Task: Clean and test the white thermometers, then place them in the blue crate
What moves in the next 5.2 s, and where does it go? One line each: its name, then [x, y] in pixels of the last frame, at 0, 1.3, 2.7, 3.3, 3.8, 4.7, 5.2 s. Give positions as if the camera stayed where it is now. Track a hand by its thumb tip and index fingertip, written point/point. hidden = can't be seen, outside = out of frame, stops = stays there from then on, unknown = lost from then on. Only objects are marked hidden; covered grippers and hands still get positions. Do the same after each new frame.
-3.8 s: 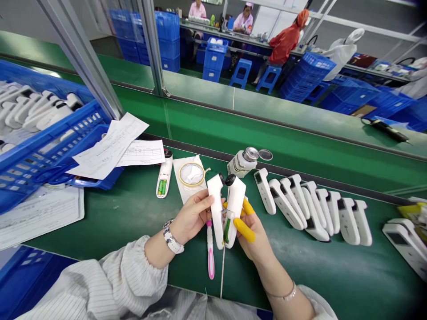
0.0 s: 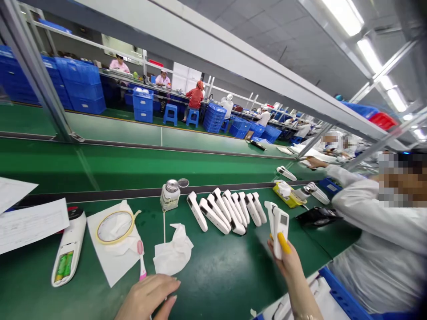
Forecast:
white thermometer: [272, 222] [133, 269] [131, 270] [131, 271] [131, 270] [133, 269] [127, 267]
white thermometer: [280, 233] [152, 259] [150, 260] [149, 260] [153, 260] [152, 257] [146, 257]
right hand: [273, 228]/[269, 230] [146, 272]/[141, 254] [142, 287]/[140, 259] [141, 287]/[139, 261] [163, 257]/[151, 253] [144, 272]/[142, 250] [138, 292]/[135, 252]

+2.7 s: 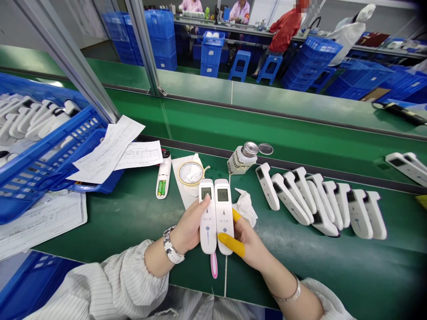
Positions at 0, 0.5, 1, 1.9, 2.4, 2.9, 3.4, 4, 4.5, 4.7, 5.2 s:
left hand: [212, 197]/[220, 198] [201, 189]/[221, 193] [201, 189]/[220, 191] [205, 193]/[219, 192] [201, 190]/[217, 194] [208, 193]/[210, 180] [217, 203]/[214, 182] [218, 201]/[223, 192] [221, 204]/[224, 193] [220, 203]/[223, 192] [216, 200]/[220, 191]
right hand: [219, 235]/[215, 211] [218, 235]/[215, 212] [235, 219]/[223, 210] [220, 224]/[217, 204] [218, 238]/[213, 204] [229, 216]/[220, 201] [226, 219]/[220, 198] [226, 219]/[222, 197] [227, 222]/[222, 198] [226, 222]/[224, 200] [231, 215]/[225, 202]

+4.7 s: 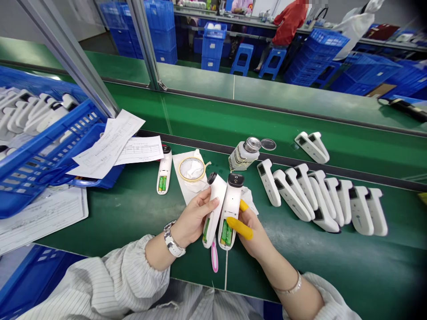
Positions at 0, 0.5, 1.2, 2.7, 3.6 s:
right hand: [227, 217]/[225, 195] [233, 211]/[226, 197] [233, 214]/[224, 203] [233, 210]/[226, 196] [235, 210]/[230, 189]

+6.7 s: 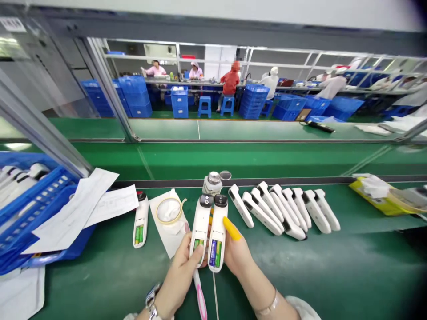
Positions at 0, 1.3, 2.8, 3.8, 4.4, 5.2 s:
white thermometer: hidden [204, 236] [191, 227] [206, 226] [203, 233] [170, 216]
white thermometer: [218, 232] [217, 237] [211, 238] [224, 233] [218, 236] [183, 209]
pink and white toothbrush: [198, 284] [198, 284] [198, 284] [198, 284] [198, 284] [203, 275]
right hand: [223, 217]/[211, 217] [220, 219]/[210, 220] [209, 229]/[205, 220] [229, 216]/[220, 220] [223, 222]/[220, 215] [206, 273]/[202, 275]

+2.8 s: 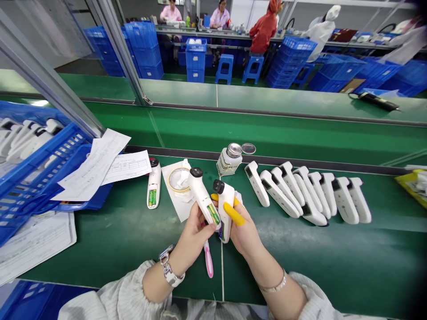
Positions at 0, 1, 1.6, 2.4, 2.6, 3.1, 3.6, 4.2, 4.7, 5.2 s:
white thermometer: [204, 198] [221, 199] [216, 205] [181, 185] [181, 185] [199, 192] [203, 195] stops
white thermometer: [226, 212] [240, 209] [234, 211] [197, 180] [197, 180] [216, 191] [220, 194] stops
pink and white toothbrush: [207, 249] [207, 249] [207, 249] [213, 241] [216, 258] [226, 242] [226, 225] [231, 217] [230, 219] [240, 205]
left hand: [218, 221]/[212, 198] [216, 221]/[224, 208] [224, 237]/[226, 214] [199, 203]/[189, 191] [199, 202]/[189, 191] [212, 215]/[205, 200] [216, 219]/[209, 200] stops
right hand: [225, 203]/[220, 193] [247, 193]/[236, 196] [243, 199]/[237, 191] [215, 239]/[211, 240] [222, 255]/[213, 255] [231, 247]/[215, 238] [229, 227]/[218, 219] [233, 223]/[226, 226] [233, 223]/[226, 227] [241, 212]/[234, 201]

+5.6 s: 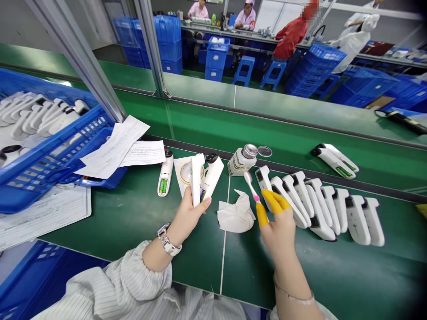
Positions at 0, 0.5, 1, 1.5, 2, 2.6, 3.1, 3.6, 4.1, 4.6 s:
white thermometer: [196, 180] [211, 188] [220, 205] [220, 210] [222, 198] [210, 189] [211, 191] [224, 205] [218, 198] [217, 201]
white thermometer: [211, 178] [227, 188] [229, 216] [230, 212] [232, 207] [226, 190] [228, 192] [243, 209] [243, 207] [243, 213]
pair of white thermometers: [336, 161] [336, 161] [336, 161] [336, 161] [336, 161] [282, 148] [368, 180] [385, 204] [422, 259] [422, 259]
pink and white toothbrush: [257, 199] hidden hidden hidden hidden [265, 228] stops
crumpled white tissue: [236, 213] [227, 224] [230, 200] [230, 208] [246, 203] [245, 208] [245, 208] [245, 208] hidden hidden
left hand: [210, 198]/[203, 189] [221, 211]/[215, 198] [230, 229]/[226, 212] [231, 231]/[227, 215] [228, 222]/[222, 207] [221, 211]/[216, 196] [222, 211]/[218, 198] [234, 231]/[232, 215] [226, 217]/[223, 209] [221, 207]/[223, 205]
right hand: [256, 207]/[257, 194] [237, 207]/[234, 201] [231, 198]/[227, 193] [232, 204]/[229, 200] [256, 196]/[255, 190] [283, 157]/[288, 157] [368, 194]/[367, 197] unknown

